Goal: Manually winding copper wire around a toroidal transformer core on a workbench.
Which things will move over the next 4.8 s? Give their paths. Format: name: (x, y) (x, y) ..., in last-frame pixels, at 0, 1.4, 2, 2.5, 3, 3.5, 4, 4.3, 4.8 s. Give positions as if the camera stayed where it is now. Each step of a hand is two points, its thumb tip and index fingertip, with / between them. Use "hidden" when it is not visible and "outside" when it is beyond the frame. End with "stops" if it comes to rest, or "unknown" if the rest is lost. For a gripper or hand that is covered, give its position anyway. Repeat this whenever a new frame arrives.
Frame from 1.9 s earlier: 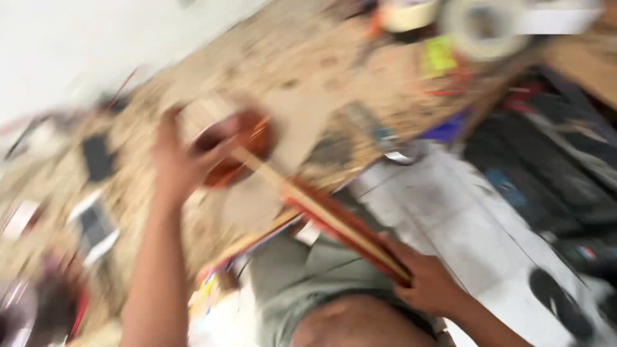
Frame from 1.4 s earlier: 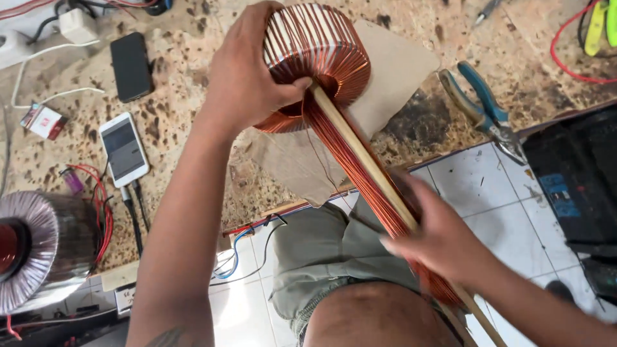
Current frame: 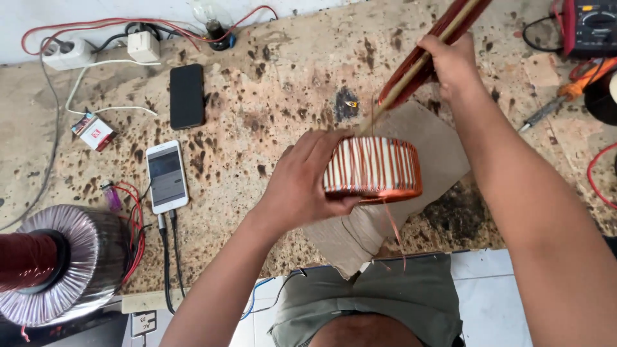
copper-wound toroidal core: (371, 169) (374, 162) (369, 150) (376, 168) (361, 174) (354, 156) (358, 135) (358, 127) (369, 142)
wooden shuttle with copper wire: (439, 46) (415, 32) stops
left hand: (357, 202)/(348, 136) (361, 194)/(346, 131) (367, 175)/(344, 131) (364, 196)/(341, 132) (298, 170)/(310, 140) (299, 156)/(313, 138) (291, 138)/(314, 118) (299, 130)/(314, 110) (312, 122)/(322, 113)
right hand: (421, 40)/(437, 32) (356, 47)/(353, 51) (332, 46)/(336, 46) (347, 136)/(350, 138) (359, 118)/(354, 120) (361, 120)/(367, 117) (368, 77)/(366, 81) (373, 93)/(363, 64) (388, 93)/(384, 94)

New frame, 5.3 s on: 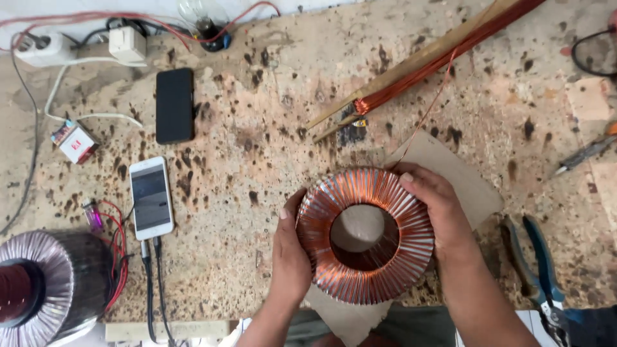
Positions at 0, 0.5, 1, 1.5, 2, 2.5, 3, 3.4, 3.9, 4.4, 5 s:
copper-wound toroidal core: (364, 236) (363, 229) (360, 228) (358, 230) (351, 234) (352, 231) (351, 231) (354, 231) (356, 233) (358, 228) (361, 241)
blue-handled pliers: (540, 280) (540, 280) (540, 280) (540, 280) (560, 286) (429, 200) (426, 195) (433, 179) (380, 177) (500, 203) (503, 242)
left hand: (283, 213)/(306, 191) (291, 201)/(312, 185) (282, 204)/(319, 191) (311, 232)/(301, 190) (293, 227)/(299, 190) (299, 225)/(299, 188) (298, 224)/(298, 188) (298, 225)/(300, 187) (296, 227)/(301, 190) (281, 220)/(303, 187) (361, 298)/(353, 260)
right hand: (401, 181)/(389, 168) (401, 170)/(400, 179) (400, 151)/(395, 154) (508, 263)/(540, 237) (569, 269)/(544, 251) (433, 225)/(419, 173) (434, 208)/(426, 169) (429, 196)/(423, 152) (394, 185)/(380, 161) (481, 203)/(497, 183) (484, 237)/(497, 229)

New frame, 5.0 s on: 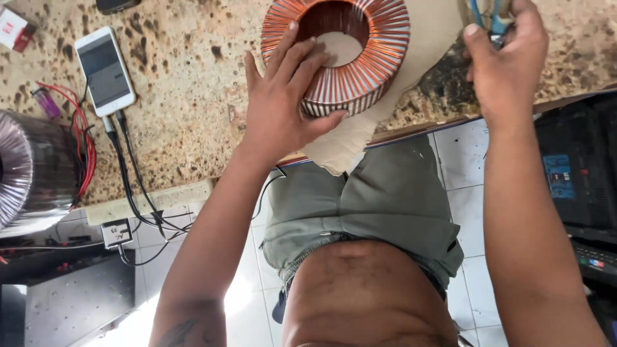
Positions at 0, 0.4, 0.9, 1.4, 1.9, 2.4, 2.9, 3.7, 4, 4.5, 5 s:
copper-wound toroidal core: (335, 43) (337, 39) (333, 43) (333, 43) (333, 43) (336, 32) (347, 37) (345, 48) (352, 57) stops
blue-handled pliers: (494, 24) (492, 27) (487, 10) (497, 8) outside outside stops
left hand: (344, 114)/(328, 60) (374, 101)/(344, 66) (366, 142)/(369, 96) (350, 195)/(354, 163) (269, 116)/(251, 93) (260, 99)/(249, 104) (258, 99)/(251, 104) (258, 56)/(240, 35) (345, 29)/outside (339, 38)/outside (364, 29)/outside
right hand: (472, 25)/(486, 8) (473, 28)/(493, 3) (477, 23)/outside (492, 22)/(501, 2) (512, 10)/outside (304, 117)/(322, 55) (325, 117)/(338, 61) (318, 114)/(328, 80) (326, 101)/(331, 85) (327, 90)/(333, 80) (335, 87)/(335, 90)

